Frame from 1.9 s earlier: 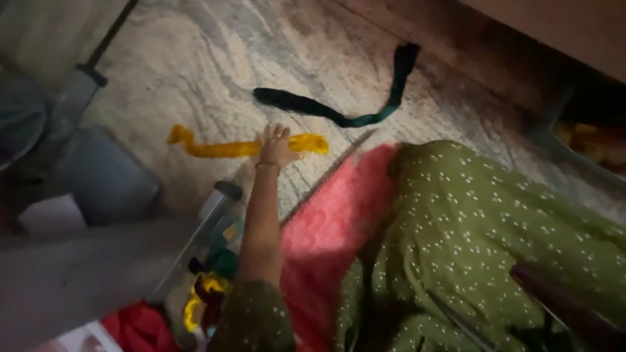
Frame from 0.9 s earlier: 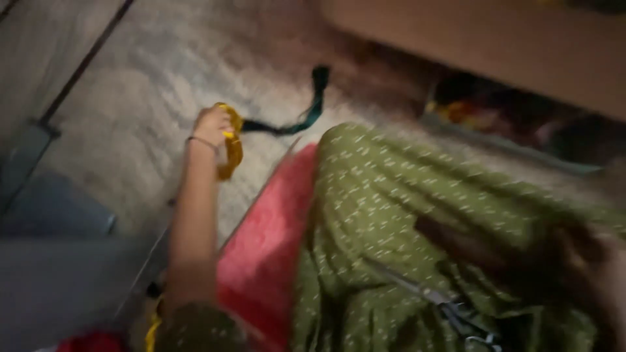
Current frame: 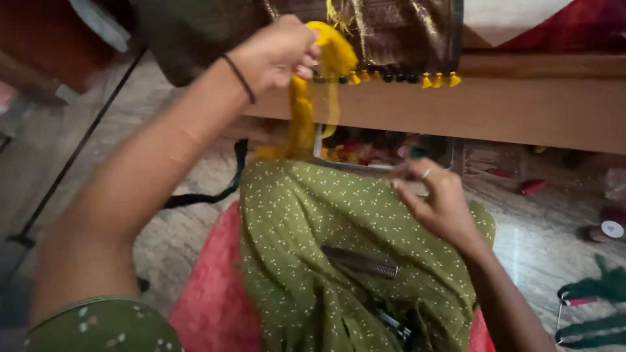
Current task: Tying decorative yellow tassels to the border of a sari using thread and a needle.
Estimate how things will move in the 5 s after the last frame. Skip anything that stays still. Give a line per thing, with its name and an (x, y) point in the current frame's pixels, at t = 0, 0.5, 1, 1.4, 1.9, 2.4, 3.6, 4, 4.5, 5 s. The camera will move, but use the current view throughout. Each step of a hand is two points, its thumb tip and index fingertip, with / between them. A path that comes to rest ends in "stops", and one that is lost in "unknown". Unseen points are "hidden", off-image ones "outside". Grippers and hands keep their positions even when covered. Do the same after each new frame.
thick yellow thread skein: (301, 98) (470, 97) (459, 124) (547, 245) outside (496, 154) (395, 98) (394, 95) (392, 98) (394, 101)
left hand: (314, 40)/(314, 42) (505, 9)/(503, 9) (522, 23)/(515, 27) (442, 153)/(442, 159) (491, 151)/(506, 159) (474, 99)/(529, 93) (439, 93)/(472, 91) (434, 87)/(455, 79) (435, 92)/(463, 89) (435, 91)/(474, 103)
right hand: (391, 189)/(389, 181) (546, 168)/(560, 157) (431, 217)/(419, 198) outside outside (510, 188)/(509, 194) (425, 150)/(426, 141) (429, 144)/(438, 133) (433, 137)/(424, 121) (433, 136)/(417, 128)

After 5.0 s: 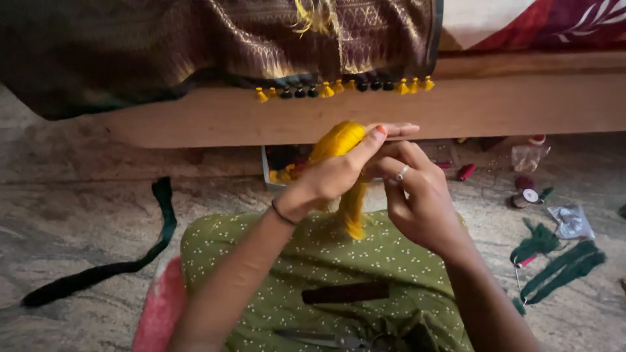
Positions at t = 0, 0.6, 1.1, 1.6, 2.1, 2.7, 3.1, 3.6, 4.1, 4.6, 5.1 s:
thick yellow thread skein: (338, 142) (326, 142) (329, 135) (345, 153) (322, 118) (335, 127) (329, 131) (325, 124) (311, 119) (309, 125) (318, 128)
left hand: (381, 129)/(416, 133) (363, 122)/(393, 110) (375, 126)/(406, 122) (366, 111)/(403, 122) (366, 109)/(389, 93) (326, 68)/(371, 71) (372, 128)/(402, 123) (364, 114)/(384, 100) (344, 97)/(369, 96) (339, 103)/(369, 110) (358, 109)/(382, 113)
right hand: (388, 176)/(372, 171) (387, 235)/(370, 235) (346, 205)/(335, 186) (358, 221)/(367, 195) (404, 238)/(408, 229) (354, 278)/(346, 244) (385, 176)/(386, 165) (374, 156)/(371, 145) (367, 162)/(361, 159) (419, 178)/(388, 190) (417, 199)/(409, 196)

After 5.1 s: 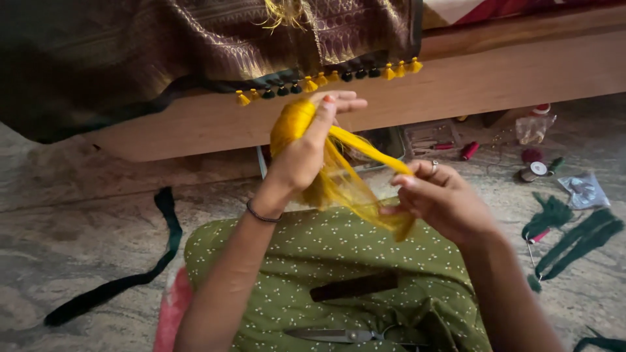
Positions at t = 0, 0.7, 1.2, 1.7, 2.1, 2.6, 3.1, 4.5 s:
thick yellow thread skein: (293, 123) (311, 126) (316, 129) (313, 130) (298, 130) (282, 129) (304, 137) (332, 182)
left hand: (328, 98)/(356, 98) (352, 107)/(371, 96) (361, 112)/(377, 98) (361, 114)/(359, 80) (333, 107)/(348, 99) (310, 99)/(350, 112) (343, 113)/(372, 118) (347, 143)/(354, 145)
right hand: (408, 182)/(400, 180) (439, 184)/(427, 200) (418, 190)/(412, 184) (358, 164)/(357, 157) (357, 166)/(347, 159) (370, 201)/(367, 210) (404, 203)/(404, 197) (417, 219)/(411, 207)

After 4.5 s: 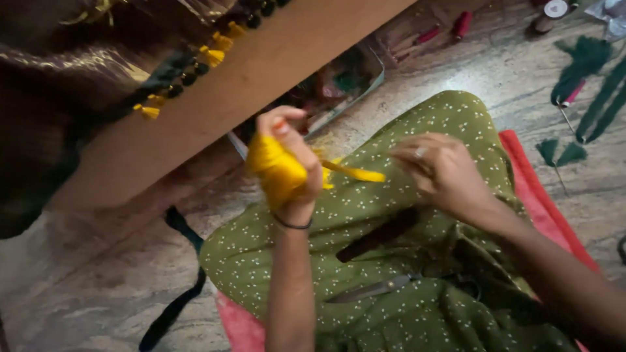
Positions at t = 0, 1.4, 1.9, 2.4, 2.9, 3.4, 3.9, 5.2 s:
thick yellow thread skein: (277, 168) hidden (363, 235) (326, 186) (263, 154) (241, 139) (212, 134) (199, 134)
thin yellow thread bundle: (354, 174) outside outside (566, 205) stops
right hand: (400, 162)/(390, 151) outside outside (567, 147)/(575, 144) (331, 150)/(327, 135) (313, 138)/(321, 126) (270, 135)/(252, 96) (291, 133)/(277, 129)

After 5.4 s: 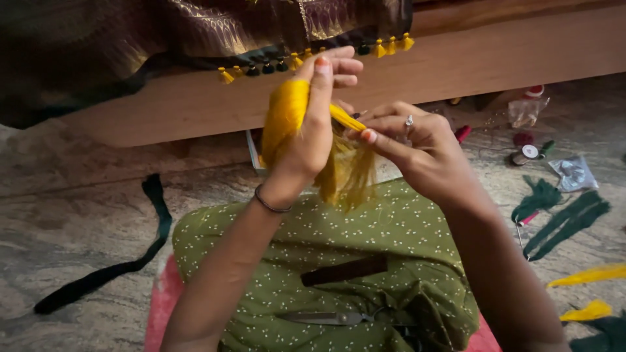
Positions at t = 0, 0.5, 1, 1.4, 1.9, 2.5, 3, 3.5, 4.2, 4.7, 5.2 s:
thick yellow thread skein: (287, 113) (273, 110) (277, 113) (282, 116) (258, 118) (291, 136) (294, 144) (320, 152) (414, 254) (420, 228) (427, 196)
thin yellow thread bundle: hidden hidden hidden hidden (355, 195) (347, 154) (369, 169) (356, 170) (464, 201) (589, 244) (589, 256)
left hand: (321, 56)/(353, 55) (309, 51)/(335, 57) (309, 53)/(338, 73) (319, 60)/(340, 64) (300, 64)/(335, 85) (328, 81)/(330, 72) (305, 85)/(315, 78) (350, 101)/(361, 106) (372, 200)/(422, 224) unknown
right hand: (365, 138)/(352, 134) (357, 136)/(347, 128) (355, 135)/(340, 132) (345, 135)/(342, 129) (392, 248)/(379, 243) (370, 170)/(356, 173) (419, 197)/(412, 191) (372, 180)/(359, 189) (538, 187)/(524, 194) outside (547, 271)/(547, 277)

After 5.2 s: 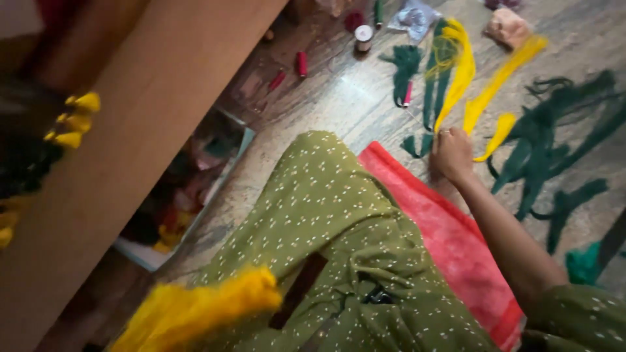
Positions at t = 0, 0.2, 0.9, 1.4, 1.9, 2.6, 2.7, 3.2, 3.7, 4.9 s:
thick yellow thread skein: (191, 311) (156, 297) outside outside outside outside outside outside outside outside
left hand: outside/(150, 330) (123, 339)/(169, 317) outside outside outside outside outside outside outside outside
right hand: (434, 134)/(438, 138) (412, 127)/(417, 121) outside outside outside outside outside outside outside outside

